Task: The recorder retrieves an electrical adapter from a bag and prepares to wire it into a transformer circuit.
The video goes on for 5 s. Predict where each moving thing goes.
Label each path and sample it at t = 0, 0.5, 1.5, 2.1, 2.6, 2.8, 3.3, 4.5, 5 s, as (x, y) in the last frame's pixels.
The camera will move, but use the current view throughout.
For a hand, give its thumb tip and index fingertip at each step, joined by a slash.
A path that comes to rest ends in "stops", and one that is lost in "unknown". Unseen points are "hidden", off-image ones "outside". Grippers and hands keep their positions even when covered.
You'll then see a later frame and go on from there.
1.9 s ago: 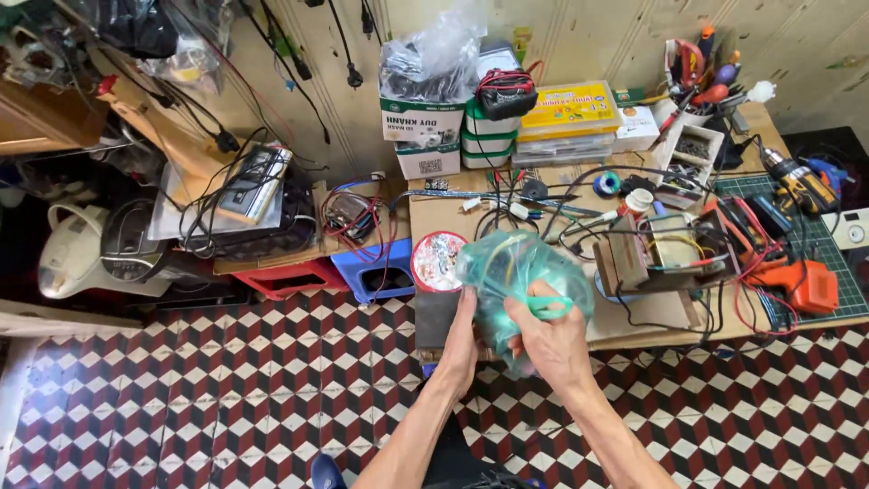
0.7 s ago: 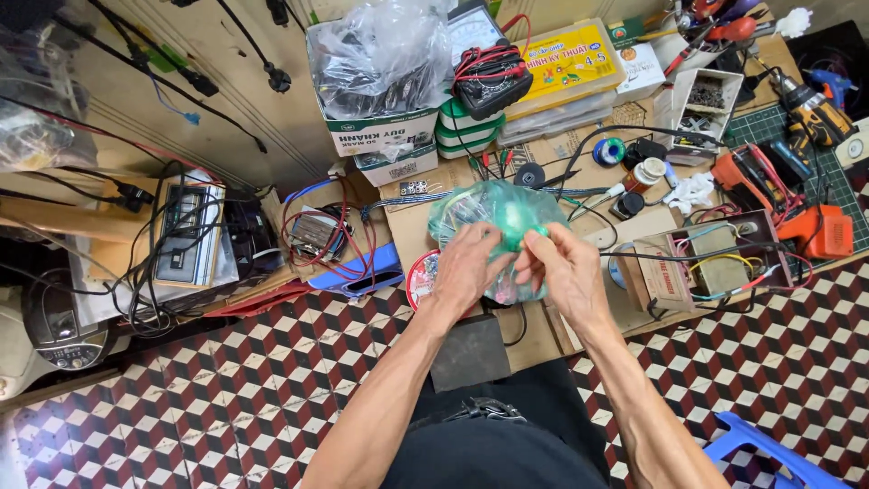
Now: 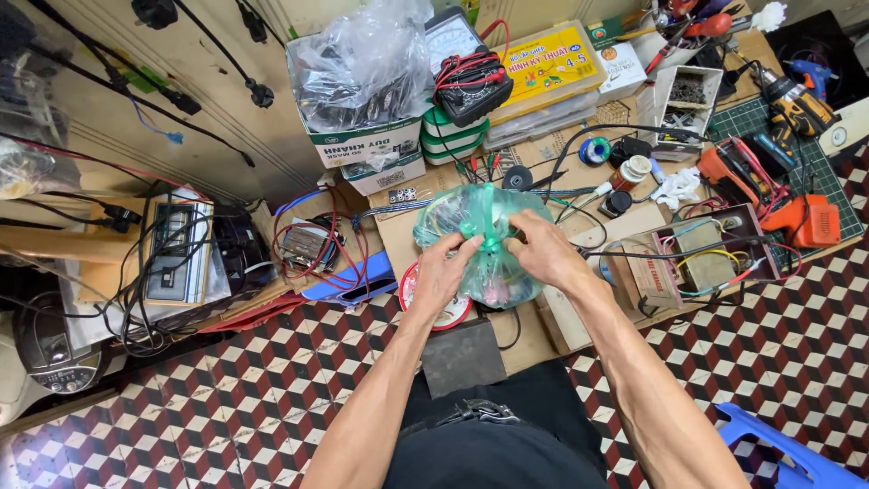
white plug adapter: hidden hidden hidden hidden hidden hidden hidden (455, 248) (489, 290)
left hand: (482, 246)/(479, 247) (453, 234)/(464, 239) (383, 223)/(382, 212) (432, 238)/(433, 227) (431, 200)/(432, 209) (380, 199)/(356, 218) (502, 278)/(507, 265) (431, 304)/(405, 245) (450, 310)/(445, 277)
right hand: (507, 243)/(502, 223) (513, 229)/(513, 214) (571, 277)/(577, 275) (579, 288)/(579, 285) (470, 253)/(463, 244) (504, 234)/(518, 223) (478, 276)/(482, 258) (454, 267)/(455, 232) (483, 311)/(490, 268)

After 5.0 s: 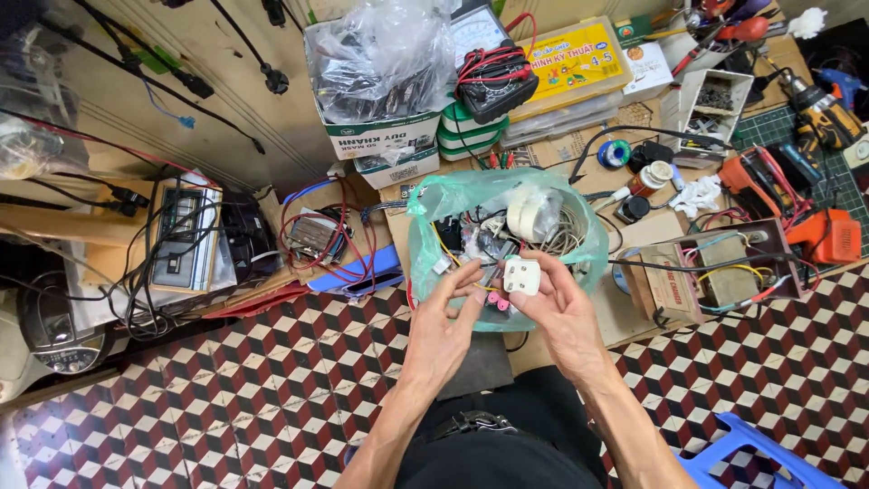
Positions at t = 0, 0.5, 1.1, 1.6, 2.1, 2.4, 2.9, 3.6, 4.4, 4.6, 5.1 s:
white plug adapter: (521, 276) (545, 293) (540, 304) (545, 307) (548, 311) (547, 318) (532, 316) (531, 314) (533, 313) (521, 317) (534, 318)
left hand: (480, 295)/(475, 262) (545, 323)/(536, 268) (552, 327)/(541, 279) (559, 326)/(544, 282) (559, 335)/(547, 287) (558, 346)/(542, 296) (546, 333)/(526, 294) (541, 338)/(524, 291) (540, 338)/(525, 290) (527, 343)/(511, 294) (528, 356)/(515, 295)
right hand: (515, 296)/(522, 254) (556, 309)/(535, 271) (566, 296)/(554, 283) (559, 300)/(534, 282) (561, 299)/(538, 281) (562, 294)/(543, 284) (567, 300)/(549, 295) (559, 321)/(545, 304) (561, 324)/(547, 305) (544, 329)/(534, 307) (526, 340)/(540, 297)

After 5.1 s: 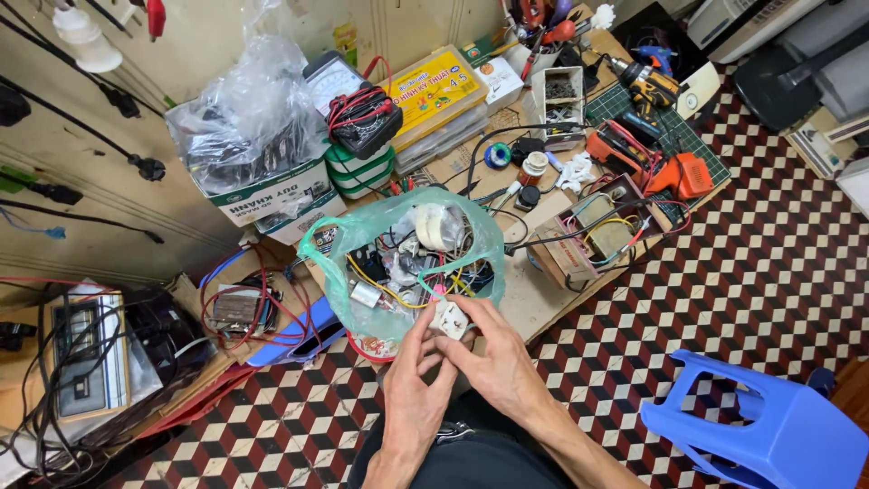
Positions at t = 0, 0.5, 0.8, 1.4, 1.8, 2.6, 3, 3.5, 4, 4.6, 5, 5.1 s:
green plastic bag of electrical parts: (407, 262) (407, 262) (407, 262) (407, 262) (407, 262) (407, 262) (407, 262) (407, 262) (407, 262) (407, 262) (407, 262) (426, 262)
white plug adapter: (449, 319) (478, 309) (475, 312) (475, 315) (475, 316) (478, 312) (472, 314) (471, 317) (473, 318) (476, 323) (464, 315) (463, 315)
left hand: (454, 356)/(430, 303) (445, 314)/(463, 298) (443, 316)/(466, 302) (443, 317)/(468, 313) (445, 316)/(471, 311) (479, 337)/(463, 297) (476, 338)/(459, 298) (440, 318)/(470, 316) (452, 329)/(465, 316) (454, 331)/(469, 320) (430, 342)/(434, 337) (414, 317)/(415, 304)
right hand: (444, 342)/(449, 299) (469, 328)/(475, 288) (467, 330)/(474, 288) (467, 331)/(476, 292) (466, 333)/(475, 292) (479, 337)/(485, 290) (476, 337)/(480, 294) (463, 338)/(476, 296) (469, 340)/(475, 297) (470, 346)/(479, 303) (458, 323)/(460, 288) (461, 320)/(459, 281)

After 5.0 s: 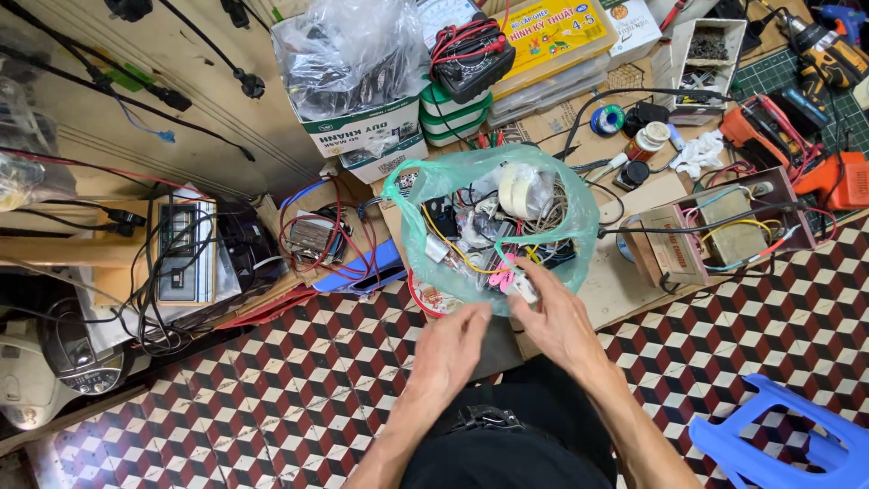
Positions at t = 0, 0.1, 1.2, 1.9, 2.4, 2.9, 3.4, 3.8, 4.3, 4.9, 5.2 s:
green plastic bag of electrical parts: (493, 227) (498, 231) (493, 231) (492, 227) (486, 221) (486, 218) (493, 208) (489, 203) (484, 198) (485, 218) (494, 223)
white plug adapter: (523, 288) (520, 286) (568, 255) (581, 256) (579, 260) (581, 267) (586, 266) (590, 270) (596, 273) (591, 279) (605, 265)
left hand: (482, 310)/(487, 305) (471, 281)/(474, 268) (408, 270)/(409, 257) (479, 278)/(468, 238) (402, 275)/(407, 268) (447, 243)/(457, 221) (436, 254)/(438, 231) (435, 219)/(430, 210) (492, 279)/(487, 261) (513, 231)/(528, 207) (477, 223)/(487, 212)
right hand: (515, 296)/(524, 258) (517, 291)/(522, 250) (562, 263)/(586, 237) (573, 260)/(596, 231) (573, 267)/(598, 234) (571, 274)/(599, 242) (575, 276)/(606, 243) (579, 275)/(606, 247) (579, 282)/(605, 259) (583, 285)/(603, 263) (591, 271)/(620, 249)

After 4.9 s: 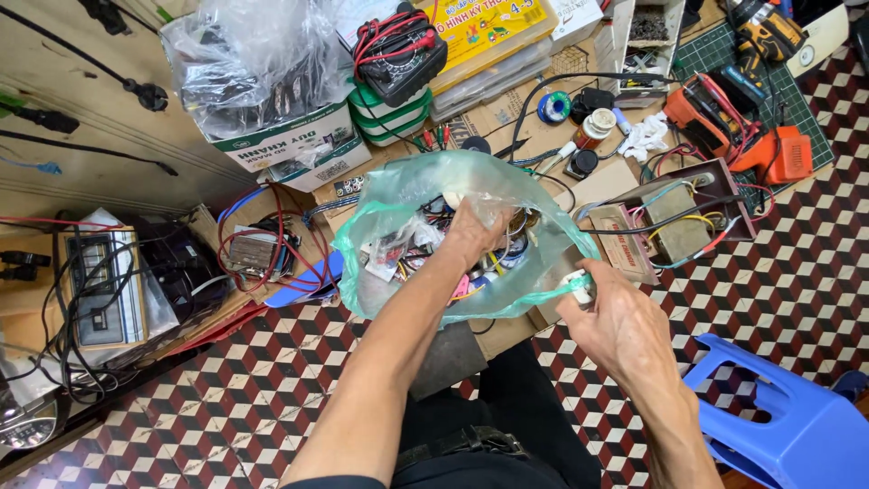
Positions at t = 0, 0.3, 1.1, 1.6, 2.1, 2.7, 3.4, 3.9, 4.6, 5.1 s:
green plastic bag of electrical parts: (462, 238) (467, 240) (456, 238) (454, 244) (452, 246) (454, 245) (453, 238) (432, 248) (412, 338) (151, 359)
white plug adapter: (577, 287) (593, 273) (592, 258) (599, 257) (600, 253) (609, 250) (613, 250) (585, 268) (726, 343) (595, 371)
left hand: (494, 225)/(510, 198) (455, 218)/(466, 205) (405, 204)/(416, 188) (476, 254)/(477, 253) (479, 243)/(474, 229) (469, 228)/(469, 206) (496, 253)/(497, 225) (323, 211)/(334, 210) (452, 241)/(477, 242) outside/(61, 203)
right hand: (569, 295)/(590, 267) (578, 281)/(608, 254) (574, 265)/(601, 243) (580, 266)/(608, 236) (584, 260)/(611, 232) (587, 259)/(615, 232) (590, 258)/(620, 225) (562, 283)/(572, 240) (715, 349)/(737, 305) (595, 386)/(594, 343)

